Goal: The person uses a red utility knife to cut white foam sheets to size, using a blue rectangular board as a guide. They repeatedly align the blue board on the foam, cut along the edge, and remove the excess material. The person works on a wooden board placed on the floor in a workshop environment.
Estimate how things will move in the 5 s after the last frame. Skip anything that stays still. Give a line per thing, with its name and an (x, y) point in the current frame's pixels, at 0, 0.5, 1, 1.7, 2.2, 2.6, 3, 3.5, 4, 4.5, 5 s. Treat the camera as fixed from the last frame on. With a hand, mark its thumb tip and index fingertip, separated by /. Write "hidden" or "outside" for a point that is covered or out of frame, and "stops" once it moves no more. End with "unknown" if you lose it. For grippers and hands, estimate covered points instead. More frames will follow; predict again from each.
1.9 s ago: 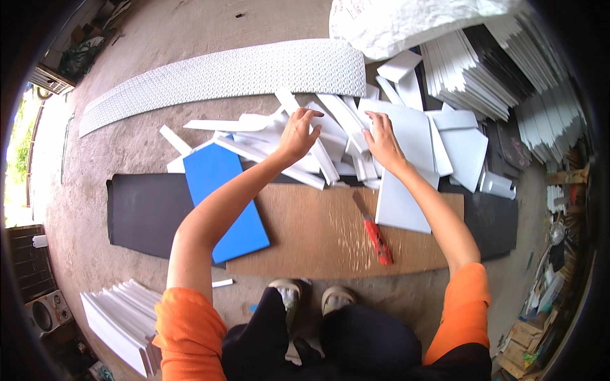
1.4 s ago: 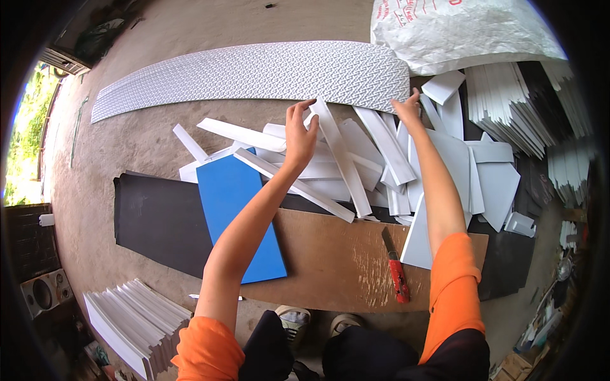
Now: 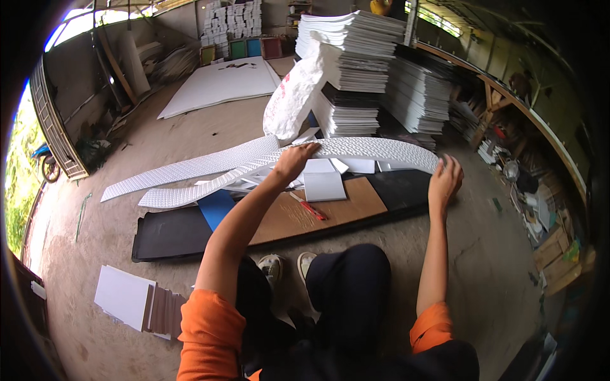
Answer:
long white foam sheet: (295, 152) (308, 163) (290, 179) (298, 144) (291, 140) (292, 134) (274, 85) (233, 28) (204, 44) (258, 111) (281, 135)
left hand: (305, 153)/(317, 143) (324, 166)/(319, 157) (279, 174)/(270, 173) (299, 119)/(289, 125) (284, 113)/(275, 120) (263, 128)/(254, 136) (261, 52)/(252, 61) outside (167, 64)/(175, 59) (240, 127)/(240, 129) (258, 149)/(263, 154)
right hand: (441, 160)/(447, 156) (355, 161)/(359, 148) (348, 146)/(349, 146) (332, 112)/(355, 102) (324, 122)/(338, 131) (354, 107)/(359, 114) (301, 84)/(314, 76) (264, 26)/(270, 23) (263, 36)/(268, 14) (272, 133)/(275, 109) (326, 149)/(310, 139)

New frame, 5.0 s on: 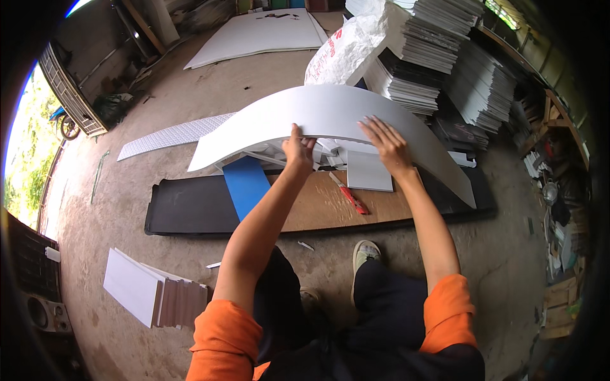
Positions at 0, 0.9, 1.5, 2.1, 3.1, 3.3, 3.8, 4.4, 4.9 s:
long white foam sheet: (329, 112) (389, 140) (409, 139) (393, 185) (381, 186) (381, 186) (372, 176) (374, 182) (360, 180)
red utility knife: (349, 195) (349, 195) (349, 195) (349, 195) (349, 195) (349, 195) (359, 202) (363, 218) (344, 186)
left hand: (296, 124)/(301, 129) (378, 149)/(375, 150) (383, 155)/(386, 157) (370, 198)/(371, 202) (300, 183)/(297, 177) (300, 192)/(298, 185) (330, 208)/(333, 195) (318, 204)/(323, 190) (264, 190)/(251, 176)
right hand: (384, 138)/(367, 123) (425, 151)/(427, 151) (458, 154)/(472, 155) (403, 201)/(402, 199) (363, 179)/(363, 174) (360, 193)/(360, 188) (354, 213)/(361, 202) (373, 235)/(381, 225) (361, 205)/(369, 197)

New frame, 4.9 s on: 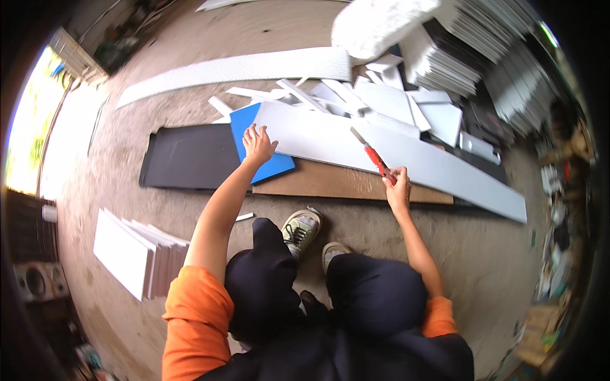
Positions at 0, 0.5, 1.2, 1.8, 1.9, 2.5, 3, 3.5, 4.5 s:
long white foam sheet: (391, 152) (382, 155) (421, 171) (423, 176) stops
red utility knife: (375, 157) (369, 147) (391, 166) (391, 166) (391, 166) (391, 166) (391, 166) (391, 166) (410, 165)
blue rectangular board: (259, 143) (259, 143) (259, 143) (259, 143) (259, 143) (259, 143) (259, 143) (273, 123) (346, 157)
small white foam offcut panel: (393, 125) (393, 125) (393, 125) (404, 141) (405, 140) (389, 108) stops
left hand: (279, 144)/(267, 127) (270, 135)/(263, 127) (312, 170)/(305, 149) (387, 135)/(379, 126) (388, 135)/(379, 127) (362, 113)/(354, 106) (254, 156)/(242, 147) (270, 145)/(272, 146) (298, 157)/(296, 146)
right hand: (387, 181)/(397, 174) (380, 168)/(385, 159) (394, 187)/(402, 176) (417, 150)/(430, 142) (418, 149)/(431, 141) (393, 130)/(406, 117) (303, 147)/(304, 135) (314, 133)/(323, 123) (410, 178)/(424, 167)

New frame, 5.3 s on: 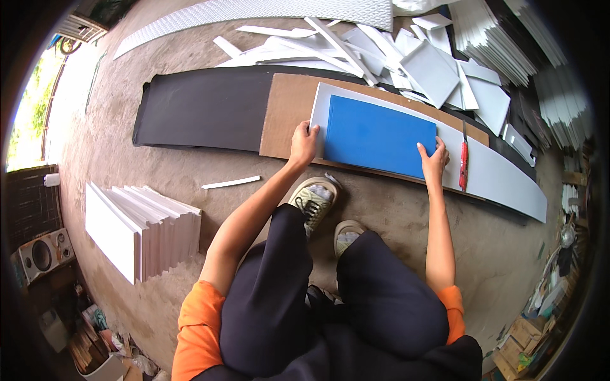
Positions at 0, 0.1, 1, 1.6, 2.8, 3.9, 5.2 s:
blue rectangular board: (379, 135) (371, 136) (355, 132) stops
left hand: (316, 126)/(312, 121) (305, 128)/(301, 118) (304, 139)/(302, 118) (299, 139)/(302, 113) (291, 140)/(293, 116) (299, 141)/(299, 110) (316, 129)/(309, 99)
right hand: (418, 146)/(438, 137) (410, 145)/(432, 134) (400, 142)/(427, 130) (406, 146)/(440, 127) (407, 142)/(435, 122) (412, 144)/(432, 123) (405, 144)/(423, 125)

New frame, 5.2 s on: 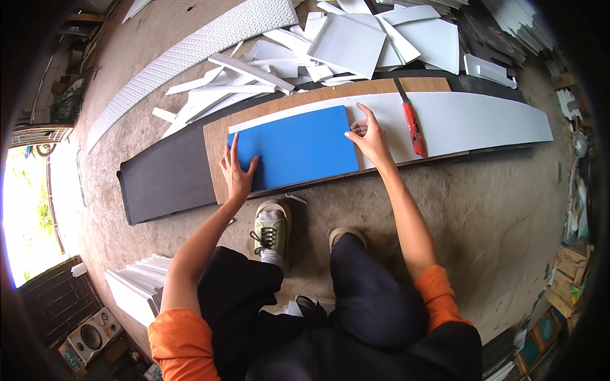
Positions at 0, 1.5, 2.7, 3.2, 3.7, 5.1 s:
red utility knife: (412, 122) (412, 122) (412, 122) (412, 122) (412, 122) (403, 109)
left hand: (256, 159)/(235, 138) (248, 160)/(233, 141) (242, 161)/(230, 143) (250, 159)/(231, 138) (341, 160)/(337, 126) (417, 85)/(406, 91)
right hand: (347, 134)/(358, 106) (357, 133)/(363, 105) (348, 129)/(357, 108) (343, 140)/(358, 102) (349, 143)/(363, 112) (426, 120)/(399, 164)

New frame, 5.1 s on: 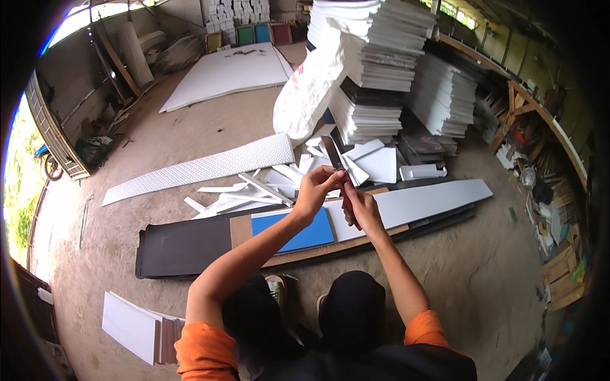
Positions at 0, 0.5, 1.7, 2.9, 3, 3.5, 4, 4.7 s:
red utility knife: (342, 183) (352, 190) (352, 219) (329, 216) (330, 223) (337, 250) (341, 253) (326, 211)
left hand: (342, 173)/(342, 178) (343, 176)/(344, 181) (322, 232)/(320, 220) unknown
right hand: (349, 185)/(346, 207) (354, 200)/(351, 208) (350, 224)/(355, 222) (329, 221)/(333, 221) (331, 226)/(334, 228) (339, 256)/(342, 256) (342, 254)/(347, 253) (327, 219)/(330, 216)

